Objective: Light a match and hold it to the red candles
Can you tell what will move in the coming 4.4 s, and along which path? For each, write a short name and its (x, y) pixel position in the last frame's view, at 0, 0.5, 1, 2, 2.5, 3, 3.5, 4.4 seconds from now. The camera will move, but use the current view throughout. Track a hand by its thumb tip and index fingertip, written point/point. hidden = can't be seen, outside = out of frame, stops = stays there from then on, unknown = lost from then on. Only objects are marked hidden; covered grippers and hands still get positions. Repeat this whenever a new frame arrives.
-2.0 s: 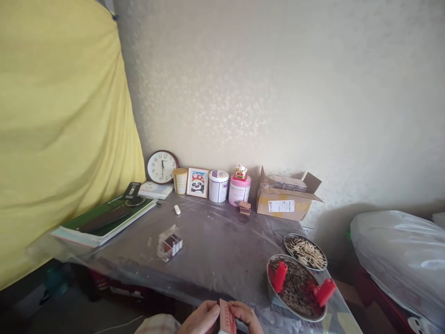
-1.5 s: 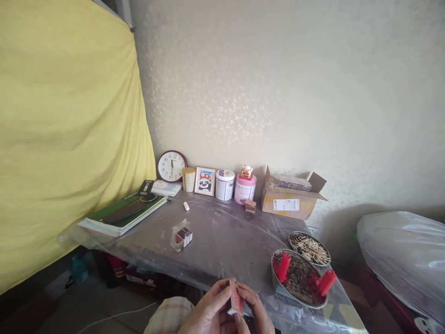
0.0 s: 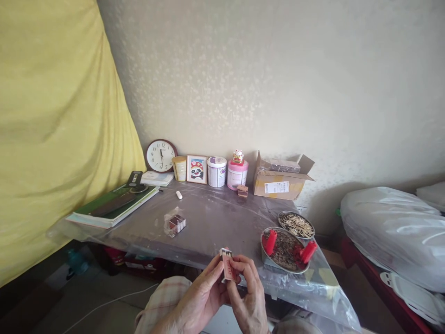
red matchbox: (227, 265) (226, 280) (223, 290) (222, 291) (220, 289) (219, 290) (218, 285) (228, 277)
wooden matchstick: hidden hidden hidden (237, 275) (236, 280) (233, 282) (237, 275) (250, 264)
left hand: (222, 262)/(229, 255) (224, 267)/(234, 266) (225, 275)/(233, 276) (224, 275)/(232, 274) (225, 274)/(228, 274) (225, 273)/(226, 275) (221, 272)/(225, 273) (229, 275)/(233, 263)
right hand: (232, 277)/(229, 268) (243, 269)/(237, 269) (236, 282)/(233, 290) (244, 275)/(239, 275) (241, 281)/(233, 282) (233, 282)/(235, 286) (235, 277)/(236, 281) (256, 262)/(253, 265)

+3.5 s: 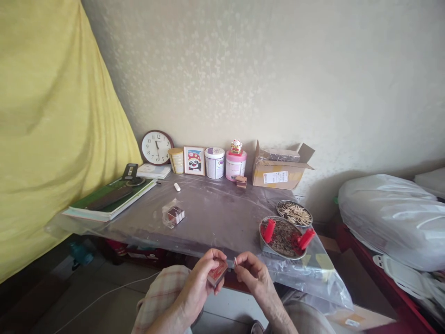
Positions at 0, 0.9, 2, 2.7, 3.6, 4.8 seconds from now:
red matchbox: (217, 273) (227, 265) (229, 257) (223, 254) (218, 254) (218, 255)
wooden matchstick: (236, 263) (249, 252) (241, 256) (239, 251) (265, 246) (282, 231)
left hand: (220, 260)/(224, 261) (228, 263)/(232, 251) (228, 259)/(230, 252) (220, 255)/(221, 252) (215, 253)/(218, 251) (214, 252)/(212, 251)
right hand: (234, 265)/(235, 268) (255, 250)/(251, 252) (247, 263)/(244, 261) (246, 263)/(241, 261) (270, 256)/(269, 254) (287, 240)/(289, 239)

